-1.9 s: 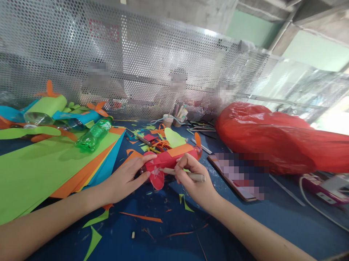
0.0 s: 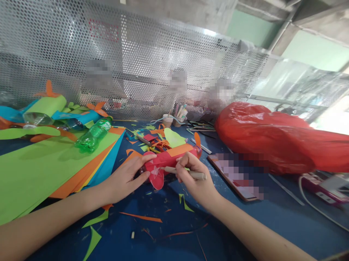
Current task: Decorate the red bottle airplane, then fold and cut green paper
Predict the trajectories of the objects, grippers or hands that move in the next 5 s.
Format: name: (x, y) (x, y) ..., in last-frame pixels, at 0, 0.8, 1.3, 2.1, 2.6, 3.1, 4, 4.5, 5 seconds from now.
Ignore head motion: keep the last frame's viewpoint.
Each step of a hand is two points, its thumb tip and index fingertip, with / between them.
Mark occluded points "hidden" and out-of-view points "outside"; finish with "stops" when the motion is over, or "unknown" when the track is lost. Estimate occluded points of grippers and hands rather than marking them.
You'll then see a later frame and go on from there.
white marker pen: (183, 173) (183, 174) (183, 174) (183, 173) (185, 175) (182, 176) (178, 179) stops

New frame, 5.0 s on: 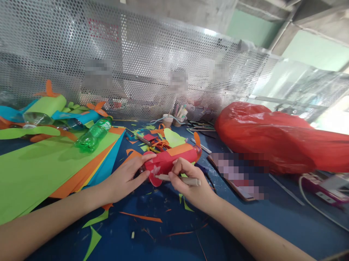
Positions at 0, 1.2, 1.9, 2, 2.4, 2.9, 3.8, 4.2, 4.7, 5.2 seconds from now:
right hand: (169, 173)/(179, 179) (171, 171)/(181, 176) (173, 166)/(181, 172) (172, 166)/(181, 172) stops

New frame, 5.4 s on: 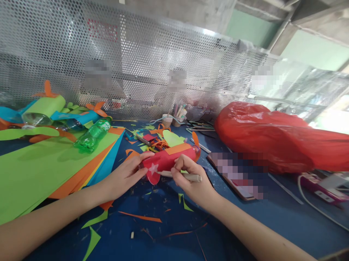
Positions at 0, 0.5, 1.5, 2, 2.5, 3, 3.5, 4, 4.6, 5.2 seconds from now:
red bottle airplane: (168, 157) (168, 157) (170, 161) (166, 165) stops
white marker pen: (179, 175) (180, 176) (213, 154) (198, 163) (198, 162) stops
left hand: (147, 167)/(154, 156) (147, 167)/(153, 155) (148, 172)/(147, 146) (146, 170)/(144, 153) unknown
right hand: (171, 169)/(180, 174) (171, 168)/(180, 173) (206, 149)/(211, 151) (188, 154)/(193, 159) (189, 151)/(195, 159) (192, 149)/(200, 158) (190, 149)/(197, 158) (187, 153)/(195, 161) (194, 155)/(201, 161) (190, 149)/(196, 158)

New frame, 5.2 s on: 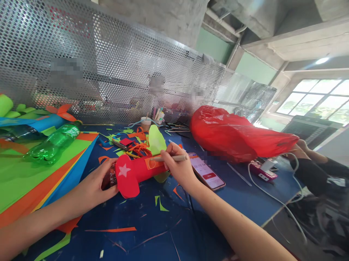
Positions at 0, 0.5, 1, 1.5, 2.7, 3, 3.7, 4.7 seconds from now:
white marker pen: (169, 159) (179, 153) (174, 155) (177, 157) (183, 155) (183, 152) (180, 152) (185, 151)
right hand: (162, 150)/(168, 158) (171, 146)/(179, 153) (167, 148)/(173, 156) (172, 152)/(178, 157) (174, 143)/(179, 154) (175, 143)/(182, 152) (172, 144)/(179, 153) (178, 146)/(184, 153)

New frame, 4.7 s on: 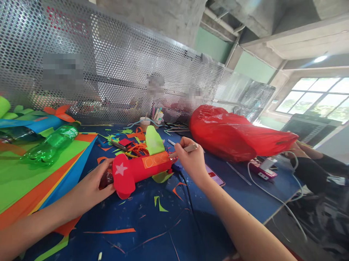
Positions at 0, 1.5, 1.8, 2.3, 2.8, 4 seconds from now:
white marker pen: (183, 151) (169, 159) stops
right hand: (177, 146)/(183, 152) (161, 151)/(168, 158) stops

